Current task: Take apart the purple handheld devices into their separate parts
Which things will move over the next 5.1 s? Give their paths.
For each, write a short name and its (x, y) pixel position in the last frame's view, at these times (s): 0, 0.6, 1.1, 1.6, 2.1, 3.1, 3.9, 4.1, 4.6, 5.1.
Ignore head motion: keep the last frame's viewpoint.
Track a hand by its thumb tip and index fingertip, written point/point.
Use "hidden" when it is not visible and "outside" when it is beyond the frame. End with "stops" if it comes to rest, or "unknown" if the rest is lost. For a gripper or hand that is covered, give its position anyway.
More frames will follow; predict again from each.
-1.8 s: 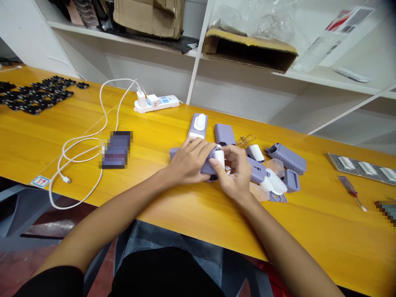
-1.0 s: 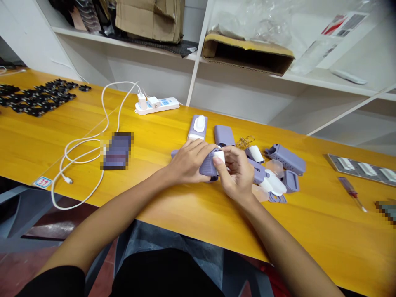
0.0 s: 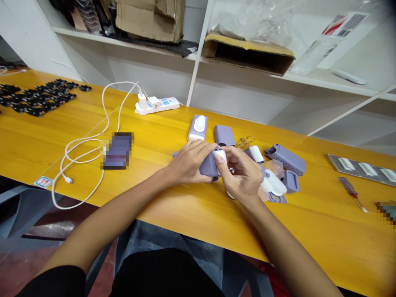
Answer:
purple perforated device body with white brush: (204, 162) (205, 160) (204, 156) (201, 154) (191, 142) (190, 140) (190, 140) (190, 140) (202, 152) (202, 151)
white cylindrical roller: (220, 158) (229, 156) (235, 155) (242, 153) (221, 161) (207, 161) (202, 166) (204, 166) (204, 176) (204, 176)
purple hollow roller cover: (215, 179) (215, 179) (215, 179) (215, 179) (215, 179) (195, 166) (195, 166) (197, 169) (200, 178) (200, 178)
left hand: (215, 173)/(219, 149) (213, 172)/(216, 147) (213, 168)/(217, 138) (213, 163)/(211, 147) (202, 145)/(195, 135) (198, 144)/(194, 131) (198, 144)/(194, 131) (199, 145)/(195, 131) (206, 161)/(215, 139) (206, 161)/(216, 136)
right hand: (217, 157)/(217, 151) (224, 159)/(232, 147) (235, 154)/(245, 149) (246, 148)/(255, 147) (216, 158)/(218, 156) (204, 164)/(205, 155) (193, 171)/(195, 157) (195, 168)/(199, 153) (212, 159)/(216, 146) (218, 159)/(219, 149)

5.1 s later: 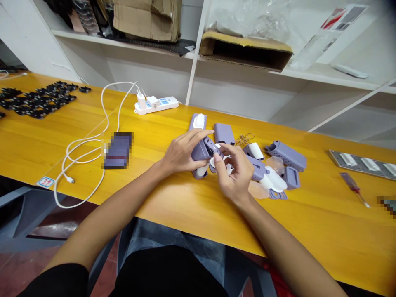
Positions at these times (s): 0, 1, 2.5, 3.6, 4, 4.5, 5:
purple perforated device body with white brush: (201, 148) (202, 153) (201, 152) (215, 144) (233, 135) (228, 137) (228, 137)
left hand: (206, 158)/(215, 133) (209, 164)/(218, 137) (212, 165)/(217, 134) (217, 161)/(215, 127) (210, 145)/(197, 121) (199, 138)/(192, 130) (200, 139)/(197, 136)
right hand: (217, 156)/(217, 147) (209, 162)/(209, 147) (200, 165)/(203, 151) (219, 152)/(230, 149) (241, 141)/(247, 142) (235, 142)/(244, 143) (236, 142)/(245, 143)

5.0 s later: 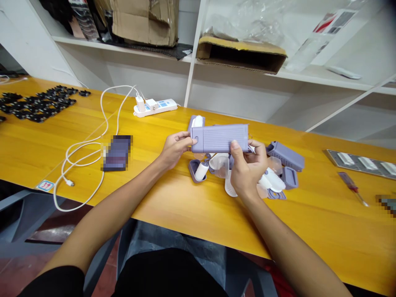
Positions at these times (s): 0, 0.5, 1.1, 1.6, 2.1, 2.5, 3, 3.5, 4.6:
purple perforated device body with white brush: (225, 139) (225, 138) (226, 138) (225, 137) (225, 137) (224, 137) (226, 138) (211, 136) (209, 144)
purple end cap with button hole: (197, 139) (196, 140) (195, 140) (194, 141) (194, 141) (193, 141) (196, 144) (183, 139) (182, 143)
left hand: (198, 141)/(196, 138) (197, 142)/(194, 140) (201, 137)/(201, 135) (202, 138)/(201, 136) (202, 138)/(201, 137) (202, 136)/(199, 137) (203, 140)/(200, 140) (197, 131)/(194, 136) (200, 135)/(193, 140)
right hand: (233, 143)/(242, 144) (233, 143)/(243, 143) (233, 142)/(245, 142) (232, 142)/(244, 139) (231, 142)/(248, 139) (230, 143)/(246, 144) (236, 141)/(248, 143) (233, 144)/(232, 140) (230, 150)/(230, 147)

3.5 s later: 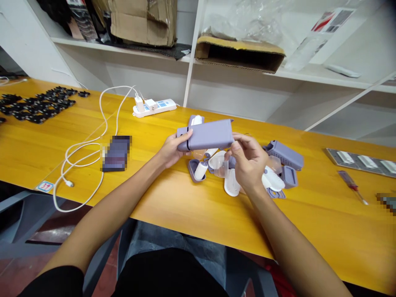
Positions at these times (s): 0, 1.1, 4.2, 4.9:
purple perforated device body with white brush: (210, 135) (208, 143) (234, 138) (225, 140)
purple end cap with button hole: (182, 139) (182, 143) (162, 132) (170, 134)
metal coil spring: hidden hidden (178, 133) (185, 149)
left hand: (196, 130)/(193, 136) (199, 135)/(192, 140) (171, 124)/(164, 128) (176, 136)/(171, 126)
right hand: (232, 144)/(231, 139) (229, 150)/(229, 147) (242, 147)/(243, 152) unknown

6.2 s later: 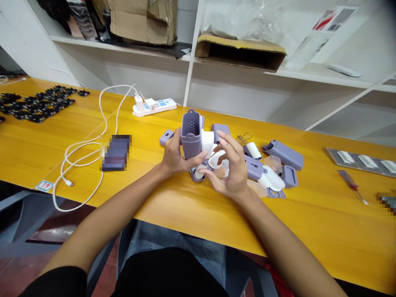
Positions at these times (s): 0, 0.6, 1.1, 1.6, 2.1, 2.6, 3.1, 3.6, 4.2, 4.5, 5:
purple perforated device body with white brush: (192, 138) (204, 152) (207, 160) (203, 152) stops
left hand: (206, 154)/(192, 139) (209, 173)/(207, 151) (214, 172)/(212, 163) (213, 154)/(209, 163) (209, 144)/(207, 165) (216, 147)/(207, 172) (216, 153)/(206, 166) (217, 153)/(209, 166) (214, 153)/(205, 161) (215, 155)/(203, 160) (215, 157)/(202, 159)
right hand: (199, 171)/(222, 141) (194, 184)/(225, 139) (196, 193)/(229, 141) (195, 186)/(219, 139) (201, 172)/(215, 140) (206, 168)/(218, 144) (213, 161)/(214, 144) (223, 158)/(223, 144) (220, 156)/(221, 172) (221, 158)/(222, 175) (214, 165)/(214, 169)

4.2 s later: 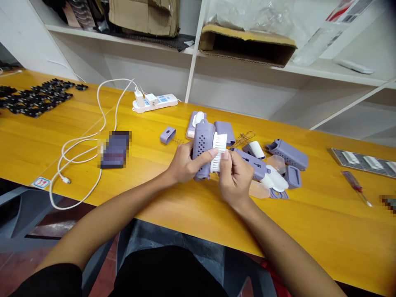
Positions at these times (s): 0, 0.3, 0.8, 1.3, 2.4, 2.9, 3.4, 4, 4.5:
purple perforated device body with white brush: (204, 149) (205, 150) (204, 151) (202, 150) (198, 146) (198, 144) (196, 144) (202, 149) (209, 152)
left hand: (218, 152)/(207, 160) (218, 154)/(205, 159) (218, 156)/(204, 157) (216, 155)/(208, 154) (214, 148)/(201, 154) (214, 146)/(200, 154) (210, 145)/(201, 150) (218, 161)/(207, 153) (224, 172)/(210, 155)
right hand: (223, 155)/(224, 172) (224, 157)/(224, 174) (217, 164)/(216, 168) (214, 158)/(218, 169) unknown

